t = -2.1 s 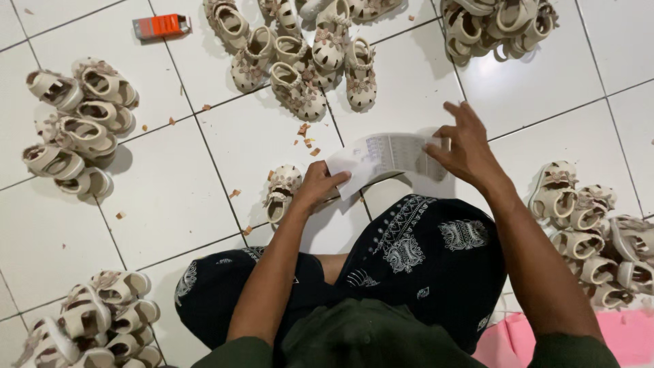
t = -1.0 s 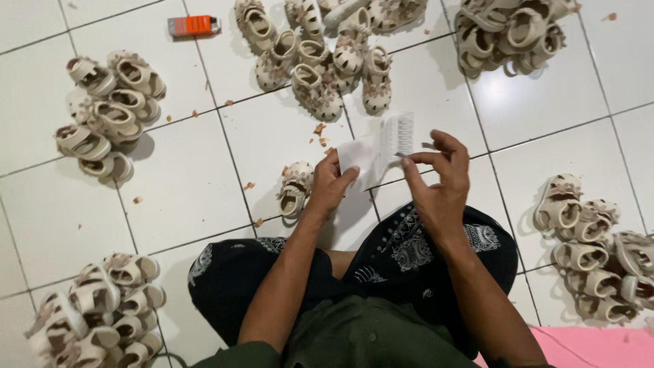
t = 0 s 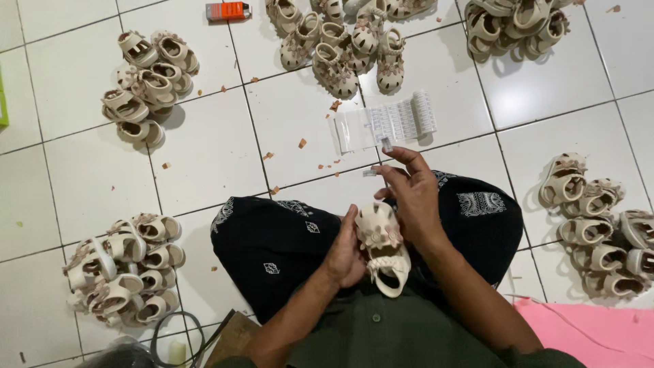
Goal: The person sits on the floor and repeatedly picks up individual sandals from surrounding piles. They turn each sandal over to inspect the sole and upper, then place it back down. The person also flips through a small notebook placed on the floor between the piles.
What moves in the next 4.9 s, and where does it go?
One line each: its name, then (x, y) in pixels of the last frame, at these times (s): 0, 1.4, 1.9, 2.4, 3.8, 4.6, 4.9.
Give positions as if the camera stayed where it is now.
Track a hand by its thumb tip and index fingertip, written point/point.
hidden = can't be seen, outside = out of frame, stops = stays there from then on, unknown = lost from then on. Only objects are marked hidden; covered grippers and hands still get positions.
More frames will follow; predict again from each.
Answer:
cream child's sandal with flowers: (383, 245) (373, 198) (367, 191) (357, 183) (393, 171) (622, 198) hidden
left hand: (351, 204)/(386, 209) (339, 174)/(386, 175) (335, 169)/(381, 170) (327, 164)/(372, 165) (327, 173)/(356, 179) (341, 181)/(359, 189) (354, 161)/(352, 160)
right hand: (385, 171)/(389, 154) (390, 219)/(386, 199) (384, 209)/(388, 200) (378, 199)/(387, 185) (398, 179)/(403, 171) (593, 194)/(605, 192) (452, 152)/(459, 138)

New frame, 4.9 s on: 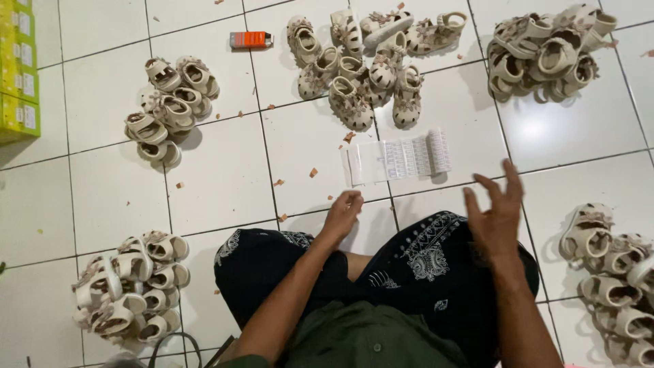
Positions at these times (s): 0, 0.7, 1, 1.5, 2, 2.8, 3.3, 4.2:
white sheet of sticker labels: (396, 158) (396, 158) (396, 158) (396, 158) (396, 158) (396, 158) (394, 159) (432, 235)
cream child's sandal with flowers: (350, 103) (345, 129) (359, 171) (367, 195) (367, 187) (309, 166) (304, 178) (304, 178)
left hand: (364, 194)/(363, 191) (342, 125)/(330, 130) (331, 169)/(351, 161) (333, 200)/(363, 179) (331, 196)/(362, 176) (309, 162)/(300, 173) (337, 174)/(328, 173) (376, 223)/(381, 209)
right hand: (466, 194)/(475, 180) (443, 192)/(451, 177) (393, 208)/(406, 179) (363, 263)/(387, 226) (363, 257)/(385, 222) (440, 171)/(463, 156) (428, 152)/(437, 155) (526, 222)/(525, 216)

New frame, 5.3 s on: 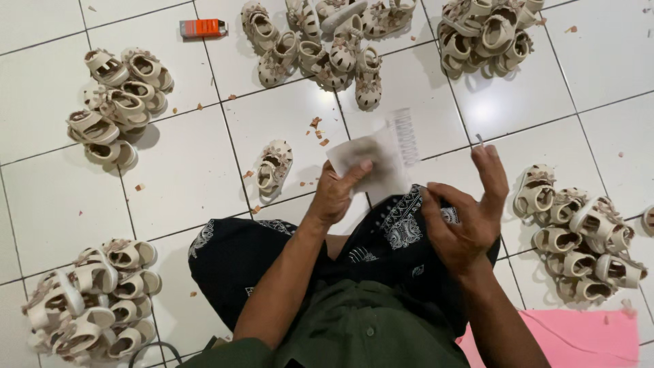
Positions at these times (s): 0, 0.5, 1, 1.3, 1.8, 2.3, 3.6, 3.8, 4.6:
white sheet of sticker labels: (376, 158) (351, 153) stops
cream child's sandal with flowers: (273, 169) (275, 161) (351, 201) (356, 239) (350, 208) (355, 208) (354, 209) (350, 206) (337, 204)
left hand: (365, 167)/(369, 154) (279, 177)/(254, 152) (359, 229)/(334, 194) (337, 208)/(379, 222) (317, 188)/(361, 185) (320, 199)/(364, 191) (322, 195)/(364, 187) (320, 192)/(363, 182) (310, 188)/(354, 177)
right hand: (424, 189)/(432, 186) (450, 190)/(453, 178) (373, 148)/(382, 129) (371, 180)/(371, 155) (383, 225)/(375, 209) (365, 222)/(368, 216) (374, 237)/(378, 207) (402, 233)/(413, 215) (369, 263)/(376, 232)

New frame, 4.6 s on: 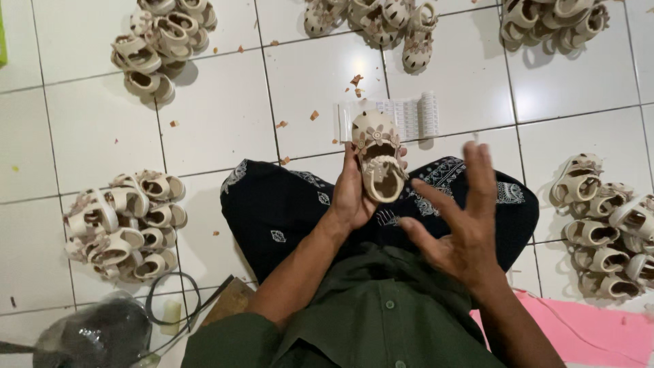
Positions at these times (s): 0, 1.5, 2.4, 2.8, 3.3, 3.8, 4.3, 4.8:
cream child's sandal with flowers: (378, 155) (370, 165) (485, 6) (481, 15) stops
cream child's sandal with flowers: outside outside outside outside outside (429, 8) (415, 115) (422, 126)
left hand: (347, 142)/(392, 137) (341, 153)/(378, 146) (353, 168)/(376, 180) (358, 174)/(377, 186) (365, 178)/(379, 192) (375, 158)/(383, 161) (416, 166)/(384, 102) (428, 187)/(389, 117)
right hand: (401, 219)/(414, 188) (382, 212)/(393, 183) (448, 48)/(462, 31) (388, 48)/(413, 55) outside (460, 8)/(450, 15) (433, 122)/(399, 109) (429, 123)/(393, 107)

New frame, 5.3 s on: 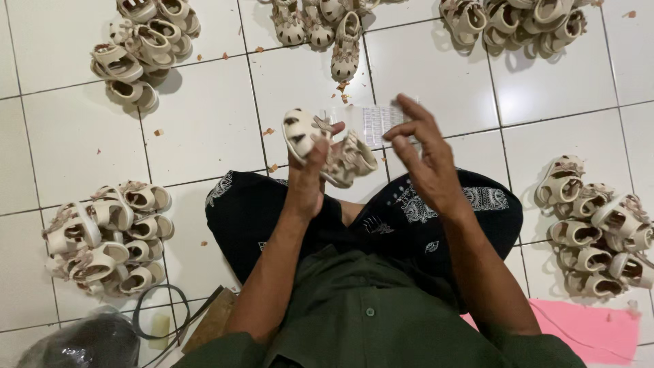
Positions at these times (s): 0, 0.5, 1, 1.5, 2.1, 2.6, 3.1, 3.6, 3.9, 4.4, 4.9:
white sheet of sticker labels: (368, 125) (368, 125) (382, 64) (401, 77) (387, 118) (394, 125) (359, 118) (337, 113) stops
cream child's sandal with flowers: (327, 148) (297, 124) (293, 119) (293, 119) (293, 119) (293, 119) (293, 119) (292, 130) (267, 125) (377, 190) (363, 164)
left hand: (325, 140)/(327, 120) (289, 102)/(278, 113) (355, 129)/(352, 93) (368, 132)/(367, 120) (364, 160)/(373, 148) (376, 153)/(384, 141) (334, 136)/(322, 122) (292, 145)/(270, 132) (250, 124)/(242, 125) (341, 183)/(349, 169) (326, 145)/(381, 146)
right hand: (396, 143)/(387, 143) (404, 117)/(435, 108) (383, 123)/(389, 110) (385, 129)/(392, 114) (390, 149)/(397, 134) (399, 147)/(406, 143) (419, 157)/(425, 154) (392, 161)/(399, 155) (386, 159)/(394, 153) (391, 136)/(400, 117) (458, 166)/(419, 172)

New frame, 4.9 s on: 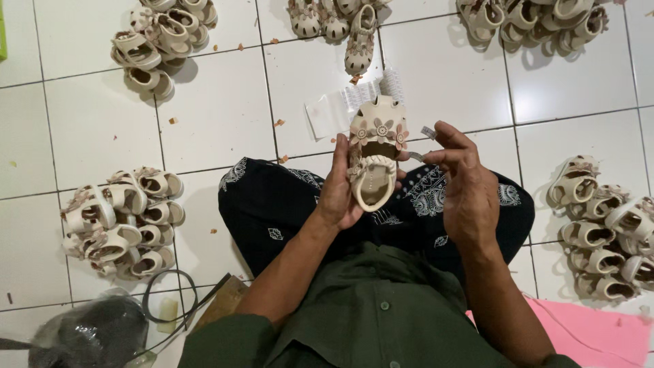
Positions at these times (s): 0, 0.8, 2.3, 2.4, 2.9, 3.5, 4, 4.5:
cream child's sandal with flowers: (376, 151) (393, 147) (376, 148) (374, 147) (381, 151) (386, 143) outside (443, 120)
left hand: (338, 135)/(393, 137) (350, 141)/(394, 137) (342, 142)/(392, 137) (340, 143)/(391, 136) (347, 151)/(383, 142) (348, 145)/(377, 143) (332, 158)/(351, 167) (356, 145)/(376, 144)
right hand: (471, 158)/(431, 163) (400, 169)/(401, 154) (420, 203)/(426, 183) (391, 214)/(402, 185) (366, 199)/(398, 187) (385, 177)/(393, 172) (628, 165)/(622, 175) (441, 161)/(454, 156)

